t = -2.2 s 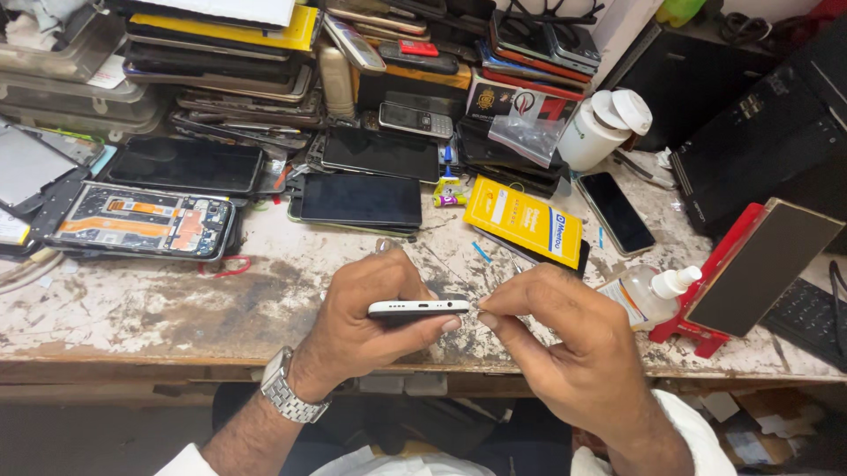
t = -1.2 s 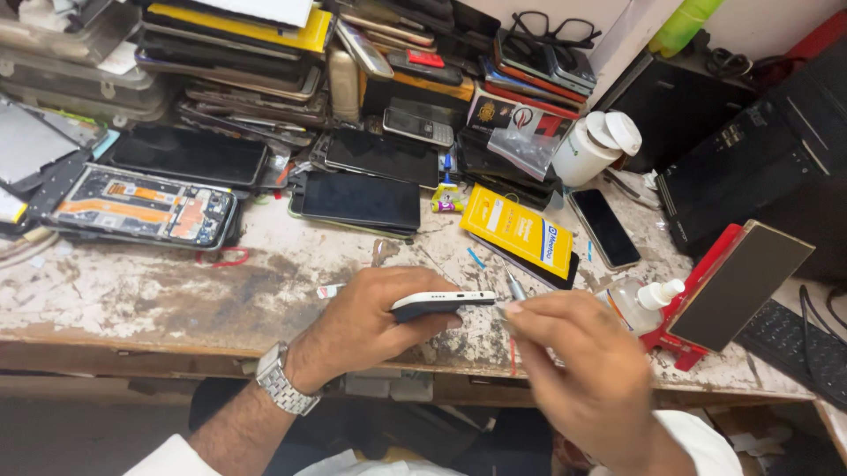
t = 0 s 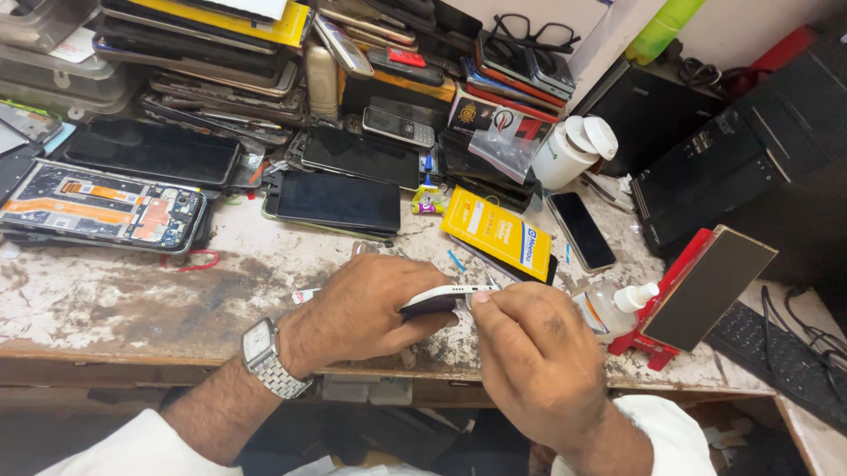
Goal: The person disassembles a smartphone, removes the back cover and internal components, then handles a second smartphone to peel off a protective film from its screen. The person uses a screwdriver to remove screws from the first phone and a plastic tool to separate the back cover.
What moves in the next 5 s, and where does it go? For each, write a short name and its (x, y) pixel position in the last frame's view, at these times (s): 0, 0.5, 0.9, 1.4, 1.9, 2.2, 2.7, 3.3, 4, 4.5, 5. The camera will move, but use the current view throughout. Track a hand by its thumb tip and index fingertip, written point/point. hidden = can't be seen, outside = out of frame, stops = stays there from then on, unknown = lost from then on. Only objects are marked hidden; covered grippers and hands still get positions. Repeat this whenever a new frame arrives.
white smartphone: (434, 301) (444, 289) (468, 310) (441, 337) stops
thin flat pry tool: (468, 301) (472, 282) (534, 313) (529, 351) (509, 344) (509, 344) (474, 335) (470, 332) (472, 332) hidden hidden
left hand: (445, 326)/(451, 300) (456, 316)/(459, 289) (463, 341)/(457, 309) (399, 341)/(403, 328) (402, 340)/(407, 329) (403, 342)/(408, 328) (403, 343)/(408, 327) (407, 337)/(413, 322) stops
right hand: (485, 321)/(479, 298) (481, 292)/(478, 276) (515, 318)/(517, 302) (515, 352)/(514, 341) (494, 346)/(494, 336) (493, 346)/(495, 336) (484, 355)/(479, 337) (479, 340)/(481, 332) (484, 350)/(477, 335) (491, 353)/(477, 334) (476, 351)/(466, 326)

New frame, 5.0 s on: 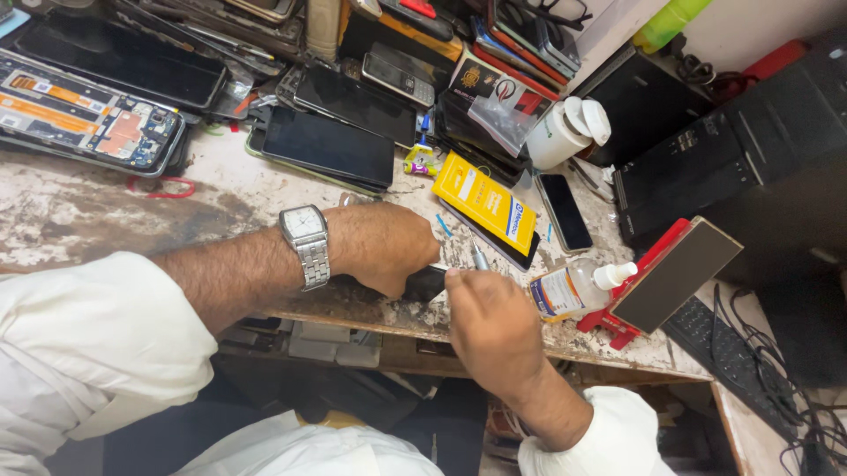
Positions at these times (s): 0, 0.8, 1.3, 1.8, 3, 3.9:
white smartphone: (422, 283) (421, 293) (360, 226) (348, 231) (330, 244) (325, 245)
thin flat pry tool: hidden hidden hidden (481, 317) (430, 284) (424, 309)
left hand: (391, 281)/(397, 270) (381, 295)/(390, 278) (366, 232)/(361, 191) (340, 211)/(341, 203) (358, 245)/(331, 212) (266, 193)/(285, 203)
right hand: (457, 297)/(450, 269) (433, 299)/(440, 287) (428, 292)/(439, 278) (460, 307)/(468, 292) (431, 302)/(441, 282) (430, 318)/(441, 304)

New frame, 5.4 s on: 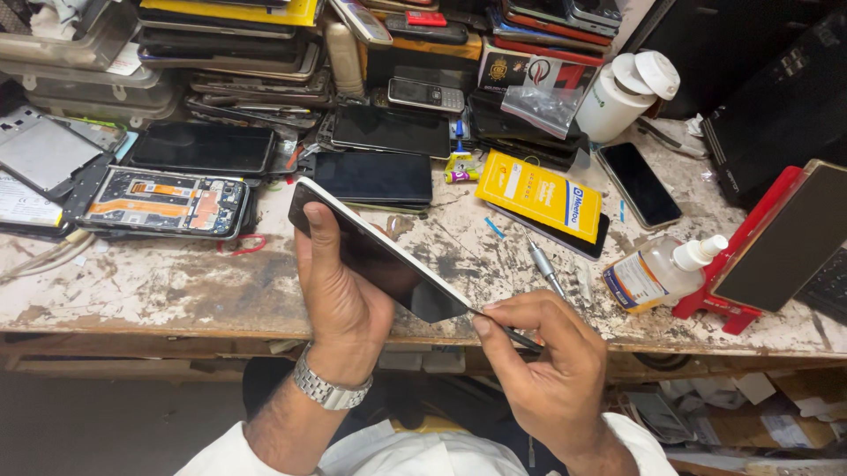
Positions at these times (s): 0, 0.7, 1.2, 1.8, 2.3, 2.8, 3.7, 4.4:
white smartphone: (379, 251) (364, 249) (351, 242) (338, 268) (343, 265) (340, 260) (385, 246) (402, 263)
thin flat pry tool: (513, 336) (470, 285) (489, 298) (506, 330) (480, 349) (471, 350) (492, 323) (477, 283)
left hand: (311, 216)/(328, 185) (316, 226)/(311, 205) (286, 209)/(297, 182) (244, 188)/(341, 192) (250, 194)/(343, 193) (241, 209)/(334, 202) (313, 190)/(341, 176) (363, 230)/(358, 220)
right hand: (484, 321)/(496, 313) (467, 298)/(477, 299) (459, 286)/(467, 286) (479, 318)/(489, 304) (444, 344)/(461, 320) (436, 345)/(451, 317) (462, 316)/(466, 299) (480, 294)/(486, 281)

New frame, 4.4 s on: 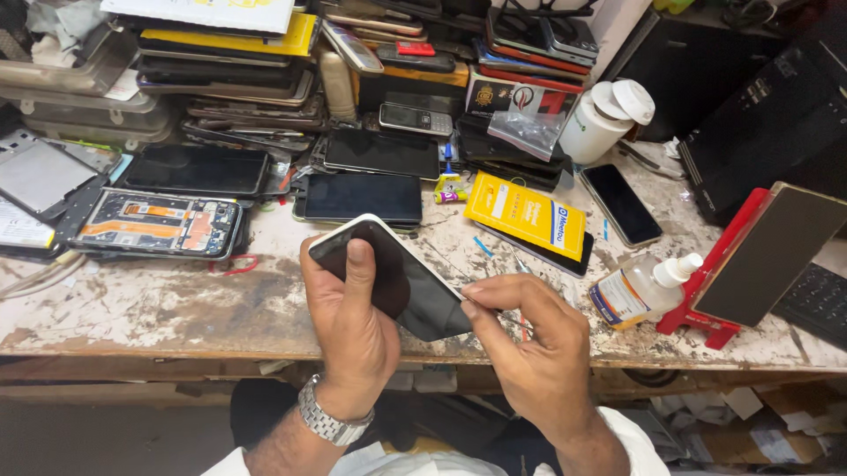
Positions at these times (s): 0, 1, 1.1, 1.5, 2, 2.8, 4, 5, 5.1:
white smartphone: (393, 279) (393, 290) (395, 291) (393, 287) (408, 300) (406, 294) (443, 298) (393, 273) (389, 271)
thin flat pry tool: (466, 297) (449, 291) (449, 290) (457, 303) (450, 288) (460, 294) hidden (512, 321) (499, 334)
left hand: (355, 247)/(350, 237) (362, 265)/(358, 256) (362, 267)/(358, 252) (369, 261)/(362, 252) (390, 280)/(379, 269) (425, 300)/(399, 287) (461, 307)/(433, 293) (356, 220)/(363, 217) (344, 208)/(361, 203)
right hand: (469, 308)/(474, 296) (446, 300)/(450, 291) (446, 300)/(448, 291) (464, 318)/(469, 307) (453, 300)/(460, 284) (464, 310)/(467, 292) (495, 317)/(481, 291) (477, 331)/(482, 293) (469, 345)/(467, 308)

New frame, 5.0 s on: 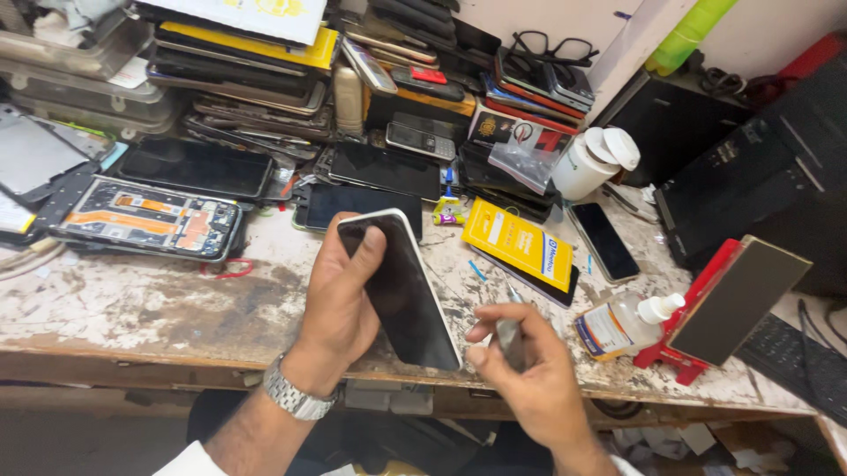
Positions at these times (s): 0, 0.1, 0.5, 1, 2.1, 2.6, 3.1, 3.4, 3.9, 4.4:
white smartphone: (401, 290) (397, 287) (407, 279) (447, 309) (446, 306) (440, 302) (451, 310) (450, 303) (482, 347) (441, 292)
thin flat pry tool: (510, 345) (495, 357) (488, 372) (581, 338) (539, 311) (487, 294) (534, 303) (490, 287) (565, 313) (512, 328)
left hand: (371, 234)/(375, 232) (360, 222)/(374, 218) (382, 240)/(388, 213) (436, 329)/(445, 301) (437, 329)/(448, 299) (434, 322)/(444, 292) (440, 332)/(449, 302) (442, 324)/(450, 297) (459, 358)/(456, 349) (453, 289)/(464, 261)
right hand: (476, 352)/(481, 316) (465, 366)/(464, 330) (459, 373)/(461, 339) (558, 329)/(559, 287) (504, 308)/(506, 296) (493, 311)/(497, 298) (505, 308)/(508, 300) (491, 305)/(496, 296) (525, 313)/(524, 301) (482, 341)/(489, 306)

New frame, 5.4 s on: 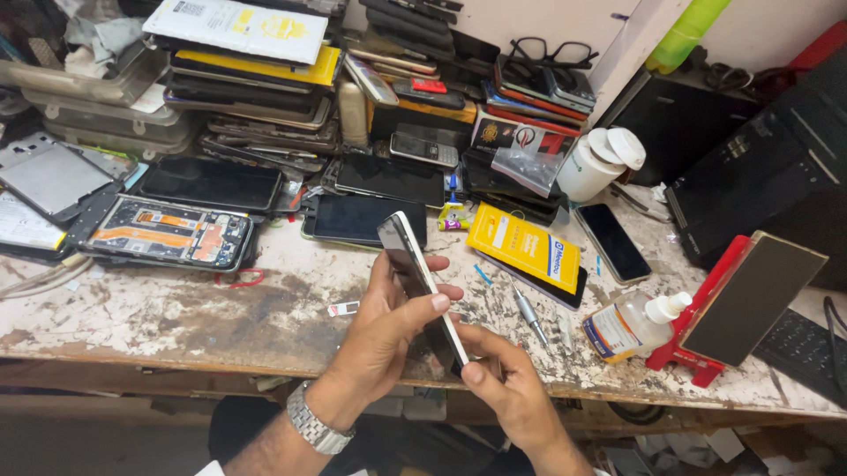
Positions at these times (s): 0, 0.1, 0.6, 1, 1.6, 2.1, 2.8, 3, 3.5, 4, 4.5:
white smartphone: (423, 294) (421, 294) (414, 282) (410, 276) (405, 278) (403, 277) (398, 275) (397, 273) (401, 277) (396, 279) (425, 282)
thin flat pry tool: (490, 366) (489, 367) (505, 362) (492, 373) (483, 369) (486, 366) (486, 353) (487, 354) (474, 357) (483, 357) (543, 336)
left hand: (438, 302)/(427, 255) (435, 302)/(424, 250) (432, 283)/(414, 249) (431, 278)/(401, 239) (426, 279)/(394, 245) (426, 279)/(390, 245) (419, 277)/(385, 252) (423, 278)/(386, 247) (426, 285)/(389, 248) (419, 287)/(386, 245) (448, 334)/(424, 250)
right hand: (464, 370)/(448, 331) (467, 368)/(449, 332) (474, 353)/(462, 316) (472, 353)/(463, 308) (470, 355)/(457, 307) (473, 353)/(460, 308) (471, 337)/(461, 306) (472, 338)/(461, 310) (470, 354)/(471, 307) (467, 345)/(466, 315) (509, 322)/(499, 295)

